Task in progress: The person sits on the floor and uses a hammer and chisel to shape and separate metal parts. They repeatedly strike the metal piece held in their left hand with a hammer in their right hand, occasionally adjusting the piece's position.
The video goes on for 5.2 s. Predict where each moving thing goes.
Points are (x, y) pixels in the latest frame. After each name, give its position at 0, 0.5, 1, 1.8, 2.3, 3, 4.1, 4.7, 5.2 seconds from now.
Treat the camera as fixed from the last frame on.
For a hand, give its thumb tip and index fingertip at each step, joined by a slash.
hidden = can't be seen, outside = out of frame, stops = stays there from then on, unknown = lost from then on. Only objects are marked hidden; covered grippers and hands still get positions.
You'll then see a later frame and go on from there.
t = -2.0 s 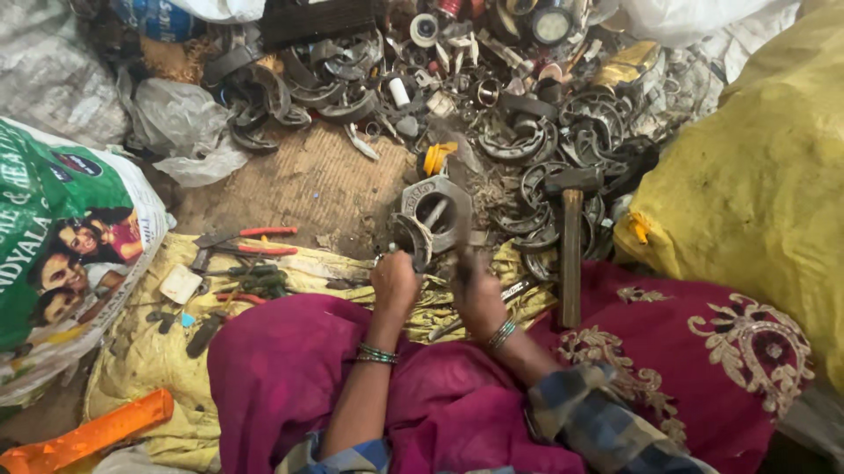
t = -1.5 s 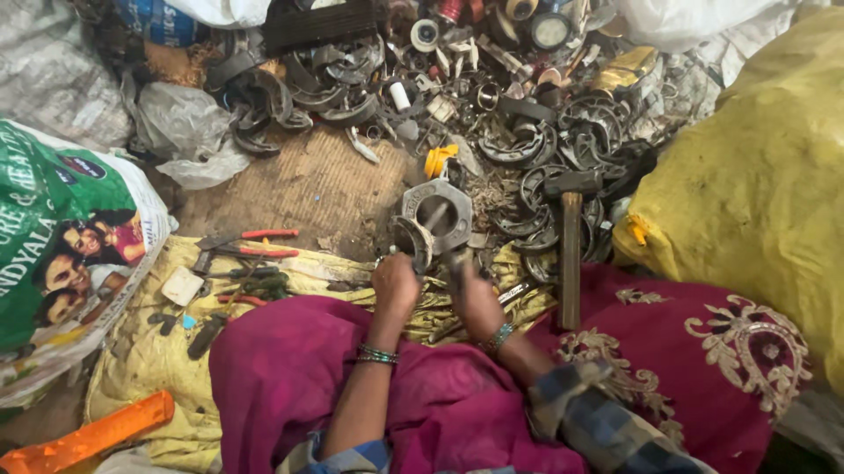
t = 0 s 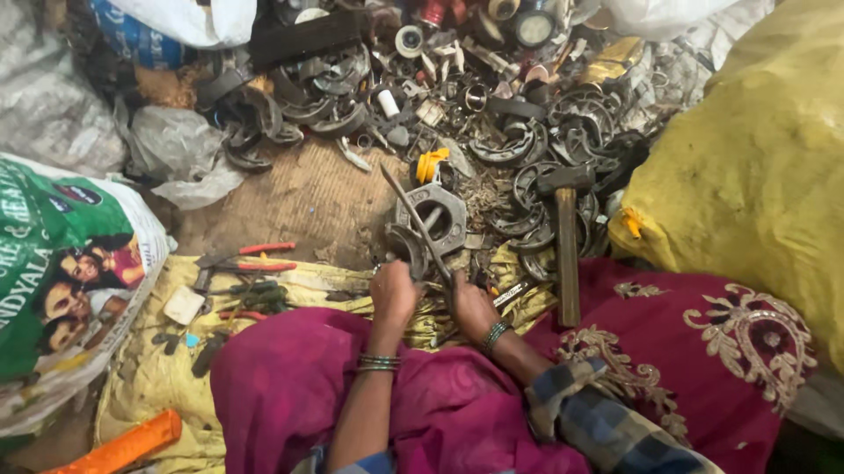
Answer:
long curved machete blade: (421, 230) (422, 214) (438, 197) (435, 231) (431, 228) (447, 176) (483, 187) (517, 207) (452, 216)
curved brake shoe with tan lining: (407, 248) (396, 236) (389, 230) (394, 227) (396, 227) (396, 227) (391, 224) (393, 223) (397, 218)
left hand: (419, 284)/(410, 279) (392, 248)/(397, 241) (358, 215)/(363, 236) (365, 219)/(372, 240) (367, 215)/(371, 243) (366, 218)/(373, 245) (358, 216)/(359, 242) (358, 215)/(360, 245) (368, 203)/(378, 237)
right hand: (451, 288)/(457, 277) (445, 288)/(456, 277) (461, 295)/(471, 278) (458, 291)/(470, 282) (458, 289)/(465, 269) (472, 277)/(482, 256) (474, 287)/(486, 270) (474, 278)/(484, 258) (473, 285)/(477, 276)

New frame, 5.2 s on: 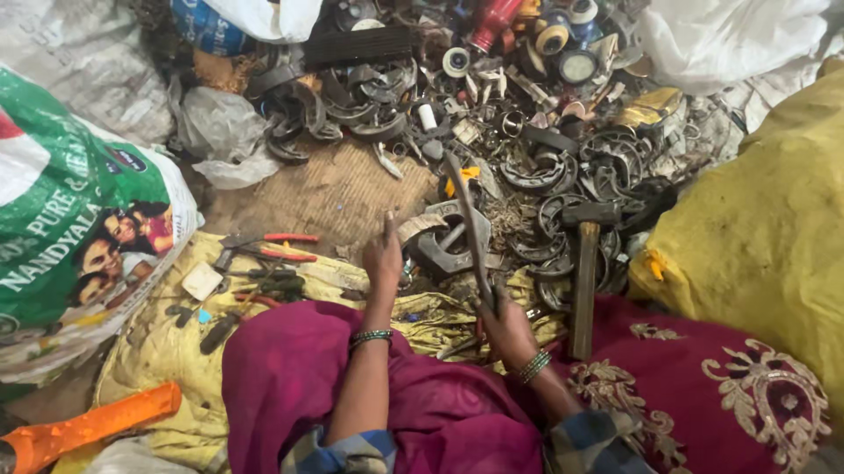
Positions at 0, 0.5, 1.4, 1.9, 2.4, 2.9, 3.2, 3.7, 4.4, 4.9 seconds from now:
long curved machete blade: (471, 234) (506, 249) (490, 256) (693, 226) (768, 213) (755, 165) (540, 231) (533, 242) (549, 231) (513, 253)
curved brake shoe with tan lining: (417, 228) (443, 220) (462, 224) (479, 221) (484, 218) (486, 220) (485, 218) (482, 218) (473, 216) (445, 209)
left hand: (391, 210)/(395, 244) (456, 233)/(432, 214) (452, 239)/(451, 220) (473, 235)/(465, 225) (470, 227)/(472, 215) (473, 218)/(470, 226) (466, 222)/(471, 214) (465, 219)/(473, 208) (469, 234)/(465, 208) (454, 214)/(444, 203)
right hand: (482, 305)/(487, 297) (480, 297)/(481, 305) (500, 305)/(509, 282) (562, 286)/(582, 267) (602, 278)/(611, 270) (613, 271)/(623, 263) (541, 291)/(555, 281) (542, 296)/(557, 282) (543, 308)/(559, 296) (507, 297)/(510, 298)

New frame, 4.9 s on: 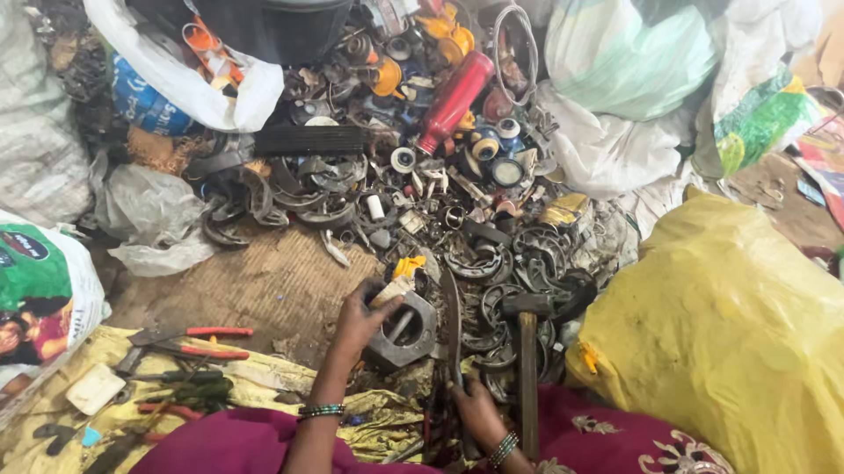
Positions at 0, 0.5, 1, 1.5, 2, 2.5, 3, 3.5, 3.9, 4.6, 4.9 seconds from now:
long curved machete blade: (454, 336) (451, 336) (449, 324) (416, 328) (417, 327) (392, 314) (426, 294) (443, 281) (418, 315) (517, 283) (407, 301)
curved brake shoe with tan lining: (389, 294) (377, 289) (375, 295) (375, 305) (371, 308) (368, 309) (370, 309) (371, 308) (358, 308) (388, 318) (387, 317)
left hand: (398, 300)/(388, 288) (367, 278)/(367, 291) (360, 272)/(357, 294) (358, 287)/(346, 309) (354, 289)/(345, 309) (350, 288)/(339, 311) (351, 292)/(337, 316) (350, 294)/(335, 314) (339, 288)/(328, 318) (377, 296)/(365, 321) (377, 297)/(362, 316)
right hand: (450, 383)/(452, 383) (446, 389)/(447, 391) (448, 390)/(459, 373) (422, 400)/(428, 380) (423, 397)/(425, 389) (414, 397)/(420, 386) (429, 386)/(434, 382) (439, 381)/(443, 367) (418, 382)/(427, 373) (451, 386)/(457, 376) (417, 385)/(428, 369)

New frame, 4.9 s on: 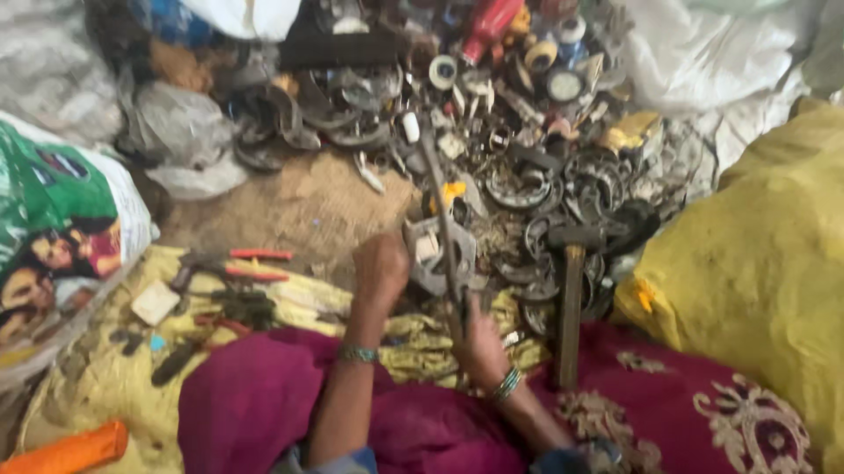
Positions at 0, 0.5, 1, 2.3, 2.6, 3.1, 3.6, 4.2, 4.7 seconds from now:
long curved machete blade: (444, 230) (476, 218) (440, 200) (493, 230) (469, 242) (476, 262) (492, 273) (461, 265) (452, 264)
curved brake shoe with tan lining: (423, 246) (419, 243) (416, 243) (404, 237) (388, 229) (414, 222) (415, 227) (416, 232) (409, 231)
left hand: (414, 226)/(398, 244) (400, 223)/(391, 240) (400, 221)/(391, 245) (377, 221)/(371, 244) (361, 208)/(361, 229) (423, 230)/(415, 216) (399, 244)/(394, 218) (394, 246)/(393, 224) (387, 246)/(386, 227)
right hand: (453, 313)/(464, 299) (470, 302)/(477, 294) (452, 296)/(458, 293) (459, 300)/(459, 298) (474, 320)/(482, 316) (460, 322)/(464, 331) (467, 320)/(479, 310) (459, 309)/(469, 295) (457, 310)/(464, 295)

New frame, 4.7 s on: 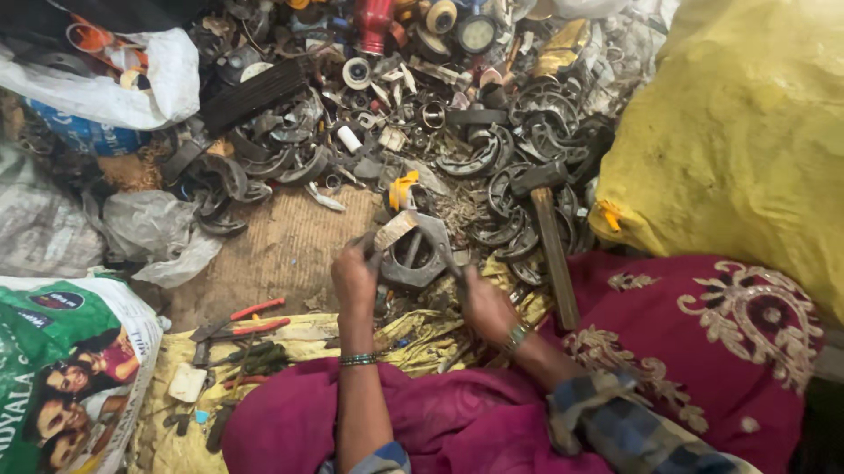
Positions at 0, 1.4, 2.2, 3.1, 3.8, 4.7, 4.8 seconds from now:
long curved machete blade: (439, 248) (459, 211) (462, 238) stops
curved brake shoe with tan lining: (392, 232) outside hidden hidden hidden hidden hidden
dark grey curved brake shoe: hidden hidden hidden hidden (516, 182) (402, 227) (404, 232)
left hand: (377, 253)/(369, 237) outside outside (401, 250)/(388, 231) (426, 248)/(416, 230) (410, 245)/(394, 229) (406, 250)/(397, 236)
right hand: (465, 287)/(467, 270) (480, 266)/(479, 244) (570, 193)/(563, 166) (517, 183)/(534, 165) (527, 189)/(527, 178) (544, 201)/(545, 187) (549, 216)/(553, 203)

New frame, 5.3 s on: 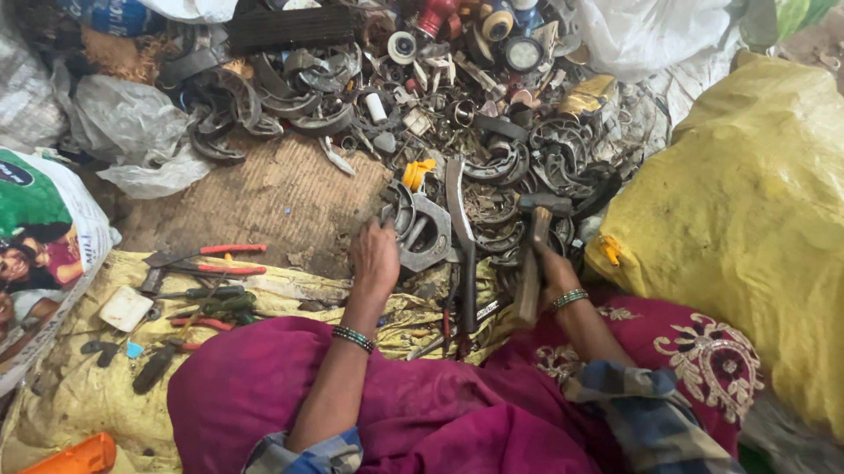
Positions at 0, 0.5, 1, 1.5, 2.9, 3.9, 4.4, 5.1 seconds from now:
wooden-handled hammer: (534, 246) (540, 250) (475, 198) (576, 169) (494, 191) (475, 220) (454, 248) (452, 247)
dark grey curved brake shoe: (396, 211) (398, 212) (396, 216) (393, 216) (392, 217) (389, 210) (390, 209) (388, 229)
left hand: (386, 231)/(386, 227) (383, 231)/(387, 223) (378, 234)/(382, 241) (372, 234)/(376, 243) (375, 237)/(378, 243) (378, 232)/(381, 236) (377, 231)/(380, 228) (372, 224)/(376, 227)
right hand: (535, 236)/(524, 248) (522, 232)/(520, 242) (453, 250)/(467, 220) (534, 226)/(532, 207) (469, 235)/(476, 222) (474, 251)/(476, 236) (443, 254)/(453, 246) (445, 263)/(453, 252)

